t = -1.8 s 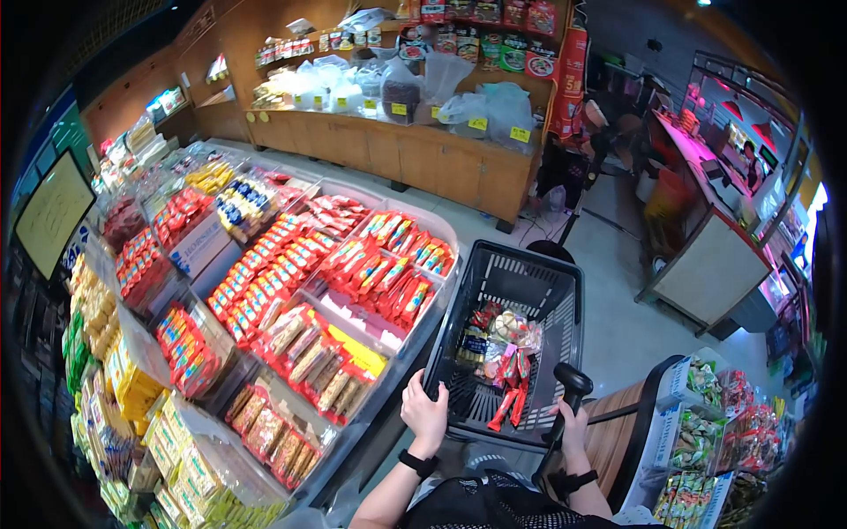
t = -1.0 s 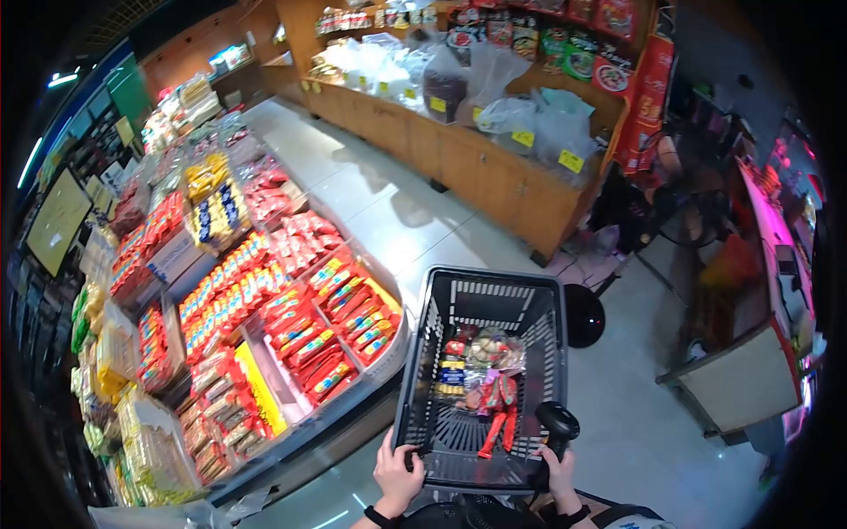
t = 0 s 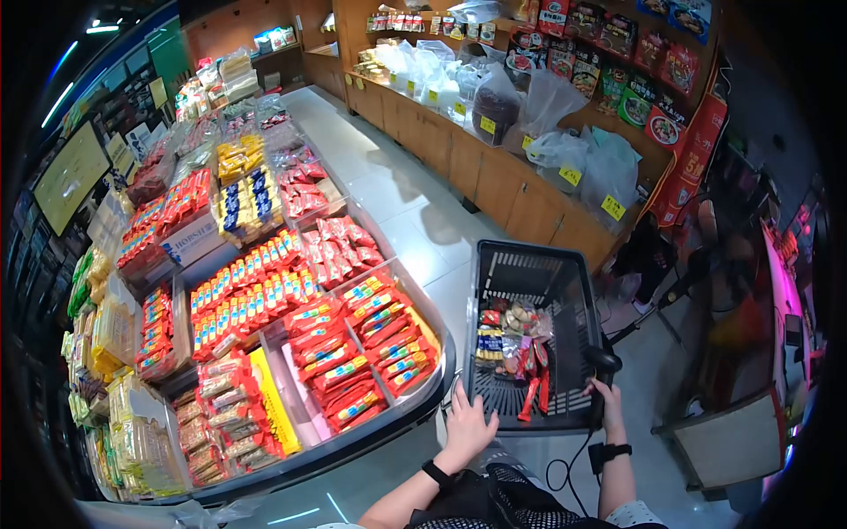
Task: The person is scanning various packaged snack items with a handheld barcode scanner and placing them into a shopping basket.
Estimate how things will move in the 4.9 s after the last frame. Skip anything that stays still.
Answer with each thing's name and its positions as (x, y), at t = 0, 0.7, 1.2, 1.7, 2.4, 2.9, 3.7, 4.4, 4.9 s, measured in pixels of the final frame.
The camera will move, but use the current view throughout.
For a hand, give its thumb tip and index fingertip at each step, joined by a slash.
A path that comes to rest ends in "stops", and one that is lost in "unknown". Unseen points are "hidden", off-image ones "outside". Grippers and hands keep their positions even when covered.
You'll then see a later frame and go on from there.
black shopping basket cart: (532, 339) (520, 285) (522, 284) (520, 281) (468, 259) stops
black handheld barcode scanner: (603, 362) (596, 278) (595, 281) (586, 272) (534, 213) (534, 214) (534, 219) (538, 241) (532, 243)
long red snack bar: (528, 399) (528, 399) (528, 399) (528, 399) (528, 399) (492, 342) (480, 298) (472, 313) (405, 367)
left hand: (494, 410)/(478, 396) (520, 324)/(513, 314) (510, 327)/(502, 321) (502, 339)/(503, 325) (491, 299)/(483, 285) (512, 267)/(504, 277) (508, 252)/(494, 258) (514, 250)/(498, 243) (455, 315)/(451, 330)
right hand: (597, 377)/(591, 379) (599, 295)/(595, 290) (593, 296)/(589, 296) (590, 283)/(584, 286) (540, 224)/(538, 230) (547, 221)/(542, 221) (544, 230)/(542, 229) (558, 257)/(545, 254) (548, 259)/(542, 258)

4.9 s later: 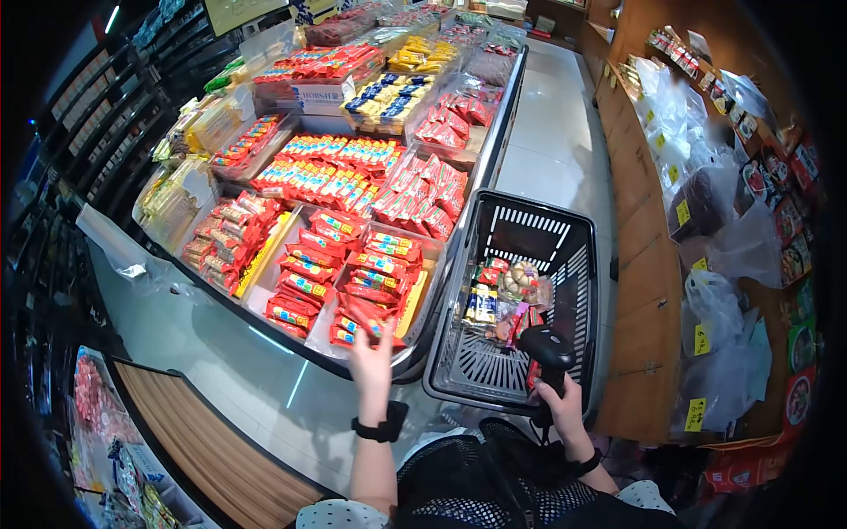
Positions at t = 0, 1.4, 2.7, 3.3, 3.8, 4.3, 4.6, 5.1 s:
black handheld barcode scanner: (547, 350) (585, 360) (579, 361) (561, 358) (522, 354) (559, 360) (570, 365) (574, 356)
long red snack bar: (367, 321) (364, 290) (364, 290) (364, 290) (364, 290) (364, 290) hidden hidden
long red snack bar: (533, 376) (529, 377) (520, 307) (463, 347) (426, 344) (366, 279) stops
left hand: (388, 322)/(379, 330) (547, 358)/(541, 356) (543, 303)/(549, 295) (460, 341)/(467, 316) (414, 332)/(420, 318) (366, 273)/(338, 275) (386, 308)/(365, 292) (472, 344)/(469, 329)
right hand: (538, 383)/(539, 375) (575, 382)/(574, 374) (571, 386)/(569, 380) (553, 387)/(551, 377) (518, 390)/(512, 384) (551, 387)/(549, 383) (561, 386)/(560, 383) (566, 377)/(563, 373)

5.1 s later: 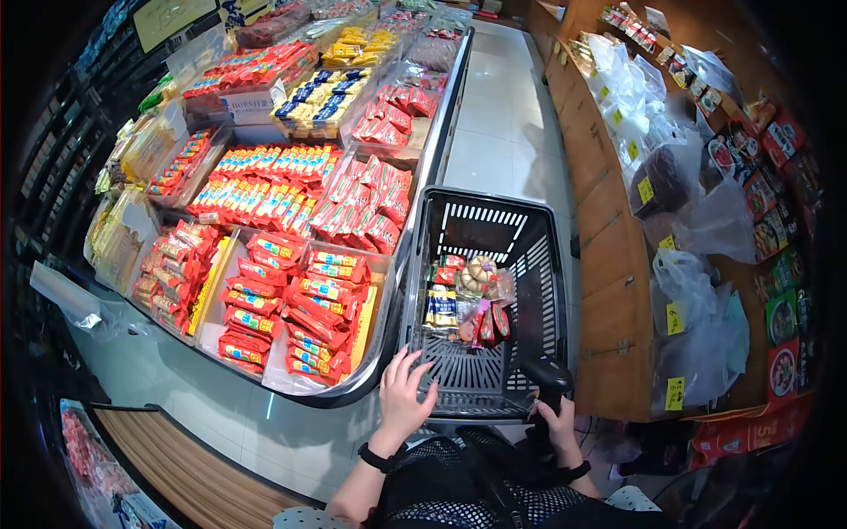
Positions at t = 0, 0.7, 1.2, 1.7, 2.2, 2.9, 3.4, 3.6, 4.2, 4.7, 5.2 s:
black shopping basket cart: (484, 304) (499, 202) (501, 172) (505, 162) (503, 167) stops
black handheld barcode scanner: (547, 377) (556, 232) (547, 183) (555, 178) (557, 179) (563, 180) (557, 183) (555, 184) (558, 182) (559, 184) (560, 177)
square red snack packet: (500, 321) (500, 321) (500, 321) (500, 321) (511, 207) (492, 188) (478, 194) (423, 197) (394, 152) (386, 132) (389, 131)
left hand: (434, 380)/(429, 364) (466, 235)/(468, 228) (481, 180)/(478, 170) (522, 170)/(511, 180) (528, 196)/(515, 199) (510, 148)/(515, 137) (489, 159)/(497, 147) (431, 166)/(428, 144) (417, 131)/(421, 134) (408, 120)/(406, 126) (529, 178)/(506, 181)
right hand: (540, 400)/(536, 394) (555, 249)/(553, 251) (555, 194)/(555, 197) (563, 189)/(559, 183) (566, 191)/(565, 190) (575, 194)/(567, 190) (568, 196)/(562, 191) (567, 198)/(561, 192) (571, 196)/(565, 191) (574, 197)/(566, 192) (574, 188)/(567, 187)

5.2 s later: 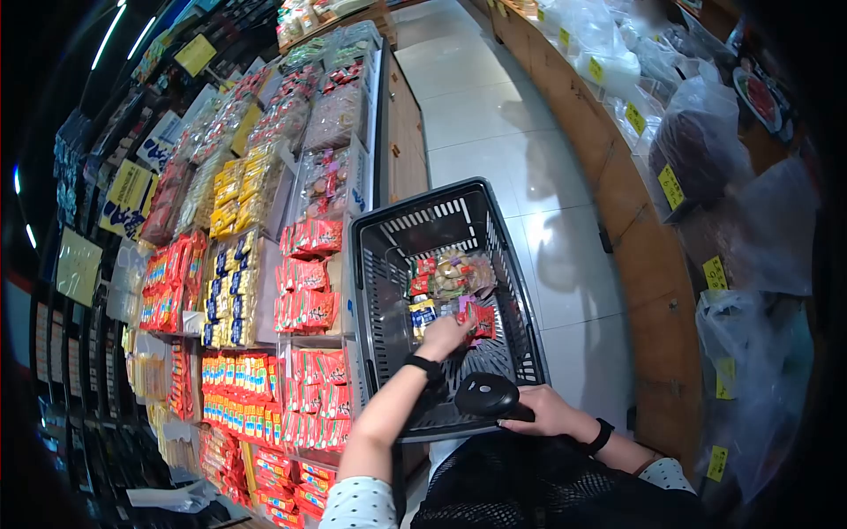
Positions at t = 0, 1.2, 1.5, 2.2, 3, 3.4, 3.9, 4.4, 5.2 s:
black shopping basket cart: (447, 307) (446, 311) (446, 311) (446, 311) (442, 316) (443, 316) (443, 329) (438, 315) (433, 208)
black handheld barcode scanner: (488, 397) (491, 404) (489, 409) (488, 401) (480, 413) (472, 426) (472, 432) (473, 402) (471, 215)
square red snack packet: (480, 320) (447, 392) (437, 393) (315, 311) (322, 316) stops
left hand: (479, 318)/(454, 324) (415, 408)/(413, 399) (405, 411)/(404, 405) (296, 289)/(298, 295) (348, 416)/(326, 404) (369, 437)/(342, 427) (372, 452)/(340, 440) (371, 433)/(337, 419) (360, 282)/(333, 266)
right hand: (505, 421)/(503, 403) (507, 431)/(503, 413) (504, 438)/(501, 419) (497, 434)/(500, 420) (490, 442)/(488, 426) (479, 451)/(486, 440) (478, 450)/(480, 449) (476, 423)/(475, 420) (466, 236)/(465, 241)

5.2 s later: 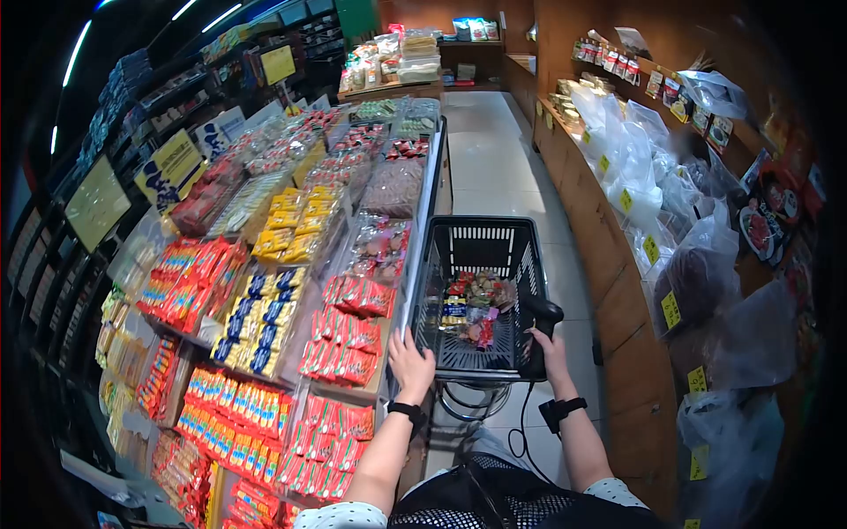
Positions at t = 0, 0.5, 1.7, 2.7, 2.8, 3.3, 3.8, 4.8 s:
black handheld barcode scanner: (541, 312) (542, 299) (545, 280) (538, 292) (536, 294) (531, 298) (529, 307) (534, 304)
blue and yellow snack packet: (457, 311) (457, 311) (455, 293) (476, 265) (470, 264) (488, 300) (450, 295) (255, 360)
left hand: (425, 347)/(404, 326) (442, 320)/(428, 295) (478, 289)/(443, 281) (475, 260)/(477, 271) (473, 260)/(478, 261) (500, 300)/(496, 276) (465, 294)/(456, 278) (265, 317)/(234, 333)
right hand: (536, 328)/(530, 332) (538, 315)/(534, 314) (535, 298)/(533, 302) (529, 311)/(529, 311) (528, 312)/(527, 312) (525, 320)/(524, 322) stops

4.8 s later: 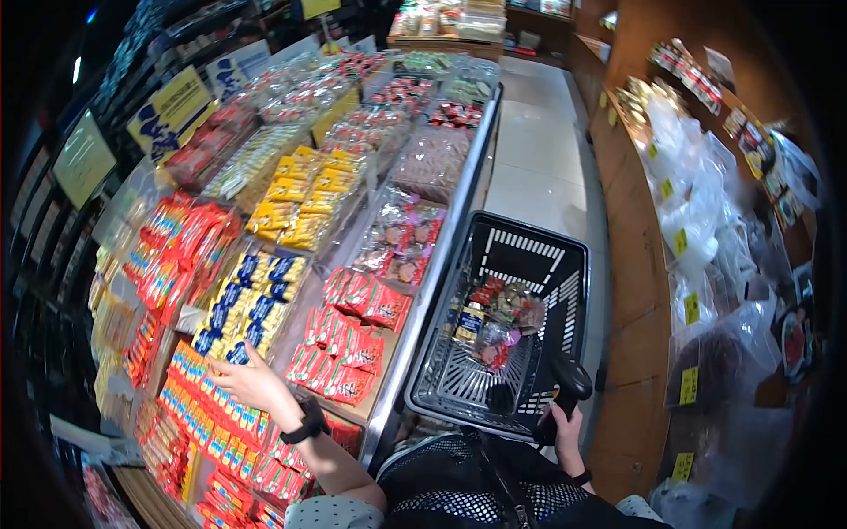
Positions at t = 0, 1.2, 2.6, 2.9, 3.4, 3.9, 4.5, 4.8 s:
blue and yellow snack packet: (470, 323) (483, 315) (256, 337) (252, 324) stops
clear and pink snack bag: (495, 346) (495, 346) (495, 346) (495, 346) (495, 346) (495, 346) (498, 342) (512, 330)
left hand: (244, 337)/(207, 355) (488, 328)/(471, 314) (269, 327)/(242, 345) (259, 319)/(215, 328) (455, 326)/(443, 303) (502, 364)/(484, 330) (517, 348)/(490, 317) (538, 335)/(540, 316)
right hand: (553, 403)/(553, 397) (566, 391)/(564, 384) (551, 410)/(550, 408) (554, 402)/(552, 402) (556, 395)/(554, 393) stops

